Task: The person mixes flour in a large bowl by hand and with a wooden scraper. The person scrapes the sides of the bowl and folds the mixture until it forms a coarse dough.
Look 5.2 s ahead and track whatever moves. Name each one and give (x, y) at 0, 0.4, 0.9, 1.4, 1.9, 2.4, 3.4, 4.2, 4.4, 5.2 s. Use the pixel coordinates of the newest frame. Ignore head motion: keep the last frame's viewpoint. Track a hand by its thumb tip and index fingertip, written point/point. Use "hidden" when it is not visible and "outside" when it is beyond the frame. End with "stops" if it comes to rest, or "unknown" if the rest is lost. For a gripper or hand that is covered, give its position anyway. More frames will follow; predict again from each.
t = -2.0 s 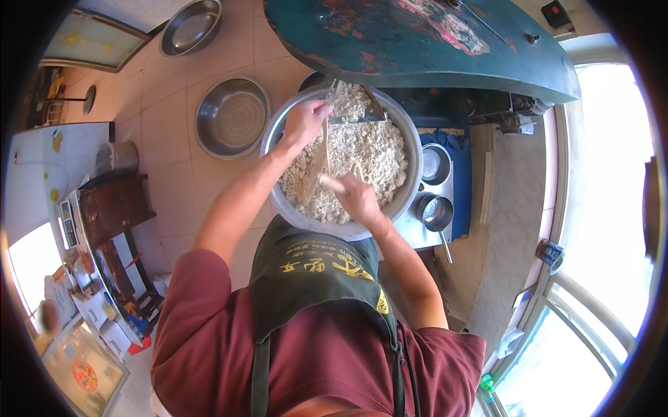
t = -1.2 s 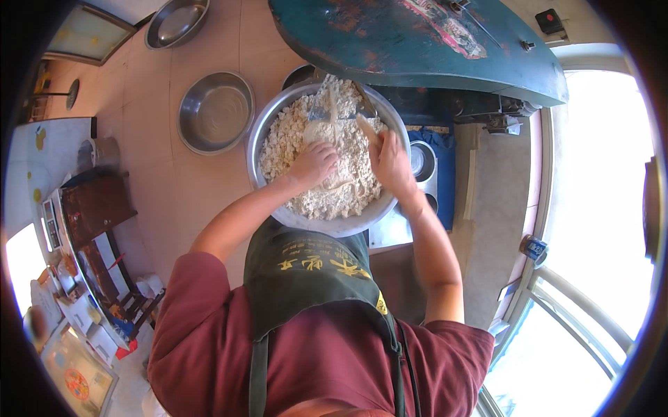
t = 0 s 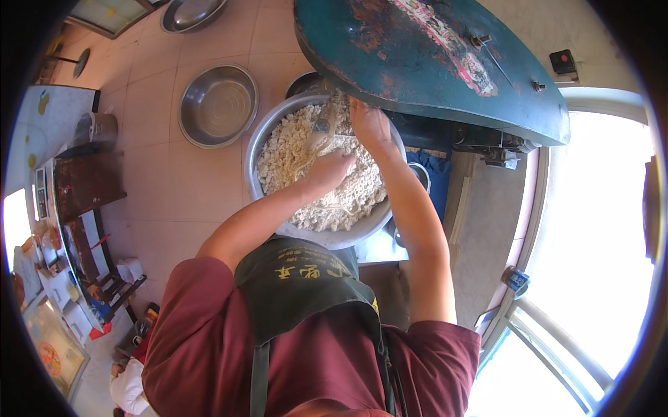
short wooden scraper stick: (355, 103) (347, 107) (360, 110) (360, 139) (341, 150) (342, 199) (355, 124) (345, 107) (348, 102) (352, 105)
long dough strand: (332, 206) (332, 206) (332, 206) (332, 206) (324, 161) (302, 164) (323, 216) stops
left hand: (341, 167)/(353, 157) (347, 168)/(346, 158) (351, 118)/(357, 91) (322, 149)/(319, 145) (316, 150)/(315, 147) (262, 106)/(264, 109) (317, 136)/(320, 119) (317, 137)/(312, 136) (321, 125)/(317, 124) (322, 119)/(321, 117)
right hand: (353, 104)/(357, 96) (351, 112)/(354, 107) (365, 113)/(368, 115) (363, 153)/(371, 145) (323, 155)/(321, 156) (339, 212)/(337, 209) (359, 128)/(364, 134) (343, 112)/(354, 122) (343, 104)/(353, 112) (358, 119)/(358, 106)

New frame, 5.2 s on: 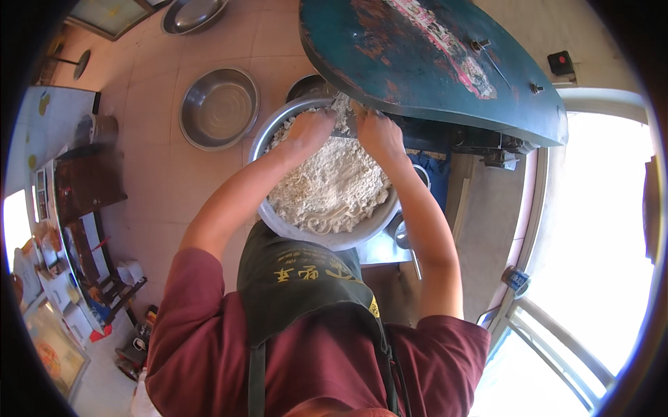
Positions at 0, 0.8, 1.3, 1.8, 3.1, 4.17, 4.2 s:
short wooden scraper stick: (358, 109) (348, 118) (350, 120) (352, 122) (359, 113) (354, 114) (353, 114)
left hand: (329, 122)/(327, 120) (329, 119)/(330, 118) (329, 109)/(335, 103) (324, 125)/(327, 123) (329, 162)/(336, 148) (309, 158)/(310, 138) (306, 150)/(304, 129)
right hand: (364, 123)/(364, 110) (349, 119)/(355, 107) (358, 118)/(364, 108) (352, 129)/(362, 120) (362, 121)/(368, 118) stops

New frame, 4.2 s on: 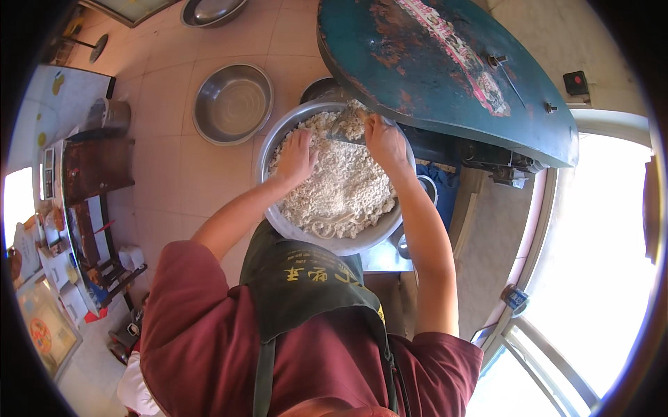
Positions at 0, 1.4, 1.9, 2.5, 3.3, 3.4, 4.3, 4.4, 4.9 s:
short wooden scraper stick: (363, 119) (372, 119) (378, 124) (368, 129) (361, 113) (360, 124) (360, 111) (357, 112) (367, 113)
left hand: (315, 152)/(314, 131) (348, 163)/(350, 156) (364, 130)/(368, 112) (348, 142)/(358, 121) (326, 137)/(329, 125) (323, 141)/(326, 133) (333, 178)/(322, 146) (341, 187)/(333, 152) (330, 177)/(336, 170)
right hand: (368, 124)/(374, 123) (374, 128)/(381, 125) (382, 130)/(386, 125) (371, 137)/(375, 133) (363, 125)/(369, 121) (366, 133)/(372, 126) (361, 118)/(369, 111) (357, 119)/(365, 114) (367, 120)/(375, 113)

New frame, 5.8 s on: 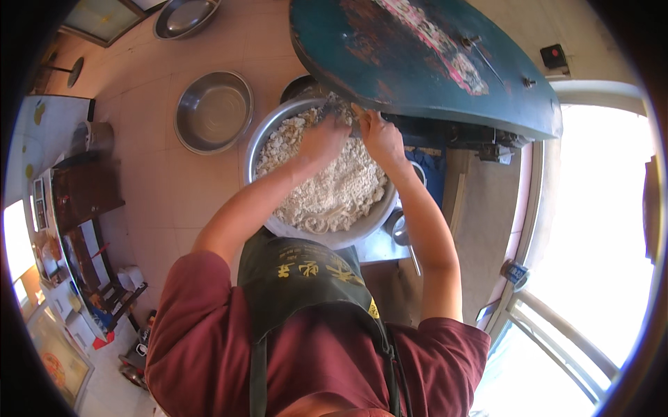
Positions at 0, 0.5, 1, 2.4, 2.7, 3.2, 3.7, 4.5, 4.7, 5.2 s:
short wooden scraper stick: (359, 113) (356, 121) (355, 190) (345, 109) (341, 111) (344, 107) (353, 112) (344, 134) (347, 110) (340, 131)
left hand: (339, 138)/(346, 130) (338, 200)/(339, 198) (316, 192)/(324, 186) (320, 130)/(327, 117) (318, 133)/(326, 122) (329, 113)/(330, 110) (325, 112)/(328, 107) (311, 136)/(325, 116) (314, 130)/(322, 116) (320, 109)/(321, 106)
right hand: (362, 117)/(367, 110) (358, 133)/(363, 131) (352, 202)/(358, 202) (348, 112)/(352, 116) (345, 117)/(352, 126) (343, 104)/(350, 111) (353, 110)/(357, 103) (352, 137)/(351, 133) (354, 117)/(350, 105) (347, 140)/(352, 136)

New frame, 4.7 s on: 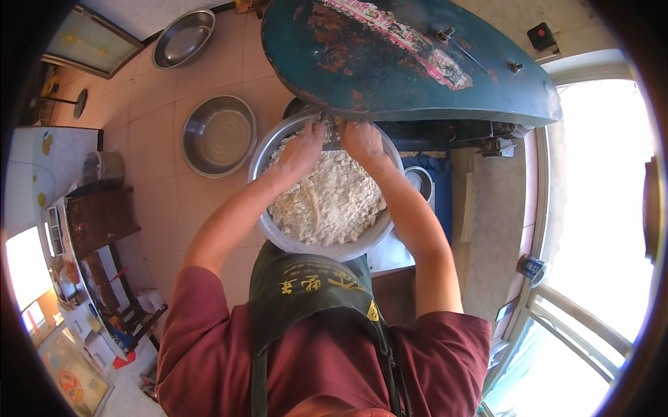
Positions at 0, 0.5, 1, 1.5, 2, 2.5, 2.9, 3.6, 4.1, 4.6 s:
short wooden scraper stick: (340, 123) (335, 145) (349, 139) (364, 133) (375, 159) (359, 136) (348, 138) (350, 137) (340, 132) (339, 141)
left hand: (310, 146)/(317, 132) (313, 125)/(315, 122) (313, 130)/(318, 120) (334, 189)/(343, 176) (348, 201)/(360, 192) (342, 151)/(347, 134) (330, 144)/(336, 124) (335, 185)/(325, 159) (339, 204)/(345, 189) (328, 189)/(338, 182)
right hand: (347, 129)/(342, 118) (343, 152)/(348, 147) (342, 122)/(344, 113) (374, 143)/(377, 136) (384, 174)/(387, 167) (365, 146)/(370, 144) (354, 144)/(359, 140) (353, 140)/(362, 143) (344, 134)/(353, 139) (345, 147)/(355, 154)

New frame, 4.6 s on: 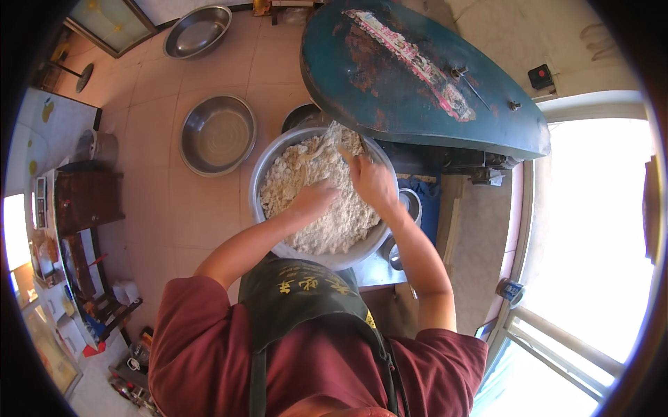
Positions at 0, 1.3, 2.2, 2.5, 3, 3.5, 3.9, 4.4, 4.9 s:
short wooden scraper stick: (347, 154) (363, 147) (367, 162) (364, 162) (360, 165) (361, 170) (357, 174) (359, 176) (362, 167)
left hand: (327, 199)/(338, 194) (345, 154)/(354, 142) (183, 298)/(183, 300) (186, 295)/(186, 297) (189, 294)/(190, 297) (189, 296)/(190, 299) (187, 297)/(187, 300) (167, 263)/(167, 266) (186, 277)/(186, 280)
right hand: (352, 161)/(359, 169) (366, 151)/(372, 158) (370, 182)/(377, 184) (366, 183)/(373, 185) (364, 185)/(370, 185) (365, 191)/(371, 191) (362, 194)/(368, 195) (363, 193)/(366, 195) (367, 183)/(371, 178)

